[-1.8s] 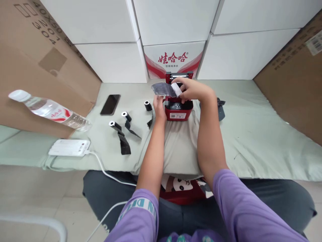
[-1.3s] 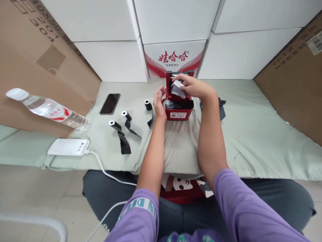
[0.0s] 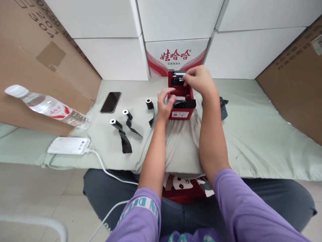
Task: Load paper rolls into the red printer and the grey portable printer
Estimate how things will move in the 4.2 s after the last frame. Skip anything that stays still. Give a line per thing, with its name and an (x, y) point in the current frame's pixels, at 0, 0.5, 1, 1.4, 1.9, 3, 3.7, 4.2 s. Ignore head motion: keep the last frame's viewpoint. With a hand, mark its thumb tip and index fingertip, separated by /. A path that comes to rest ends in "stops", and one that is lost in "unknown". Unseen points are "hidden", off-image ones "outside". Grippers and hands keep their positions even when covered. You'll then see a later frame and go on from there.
grey portable printer: (222, 110) (222, 110) (222, 110) (222, 110) (222, 110) (217, 110) (215, 109) (213, 110)
left hand: (178, 94)/(177, 91) (188, 103)/(180, 92) (171, 91)/(169, 83) (170, 91)/(166, 82) (170, 97)/(170, 93) (205, 122)/(201, 107) (202, 120)/(200, 105) (202, 119)/(200, 102)
right hand: (180, 77)/(179, 82) (185, 73)/(184, 81) (188, 81)/(188, 85) (183, 94)/(184, 85) (234, 91)/(231, 90) (233, 92)/(220, 96) (225, 97)/(221, 97) (235, 93)/(227, 100)

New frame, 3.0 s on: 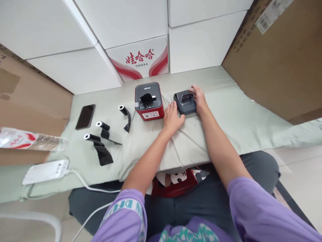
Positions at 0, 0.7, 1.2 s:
right hand: (196, 82)/(189, 88) (192, 88)/(190, 89) (198, 83)/(195, 91)

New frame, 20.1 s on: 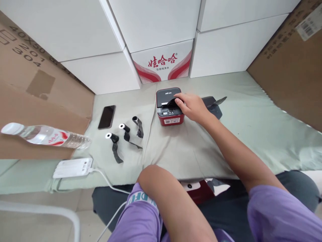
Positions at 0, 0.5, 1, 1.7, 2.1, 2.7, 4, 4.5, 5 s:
right hand: (176, 100)/(174, 99) (215, 88)/(210, 81) (222, 94)/(215, 97) (228, 93)/(216, 94) (231, 92)/(225, 89) (228, 94)/(221, 87) (226, 94)/(221, 89) unknown

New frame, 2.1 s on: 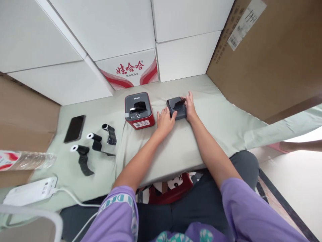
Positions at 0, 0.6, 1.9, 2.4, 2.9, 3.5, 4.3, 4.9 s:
left hand: (175, 111)/(169, 107) (174, 111)/(169, 107) (174, 112)/(166, 107) (172, 111)/(167, 108) (172, 112)/(167, 108) (168, 108)/(168, 103) (166, 102)/(170, 105) (166, 102)/(170, 105)

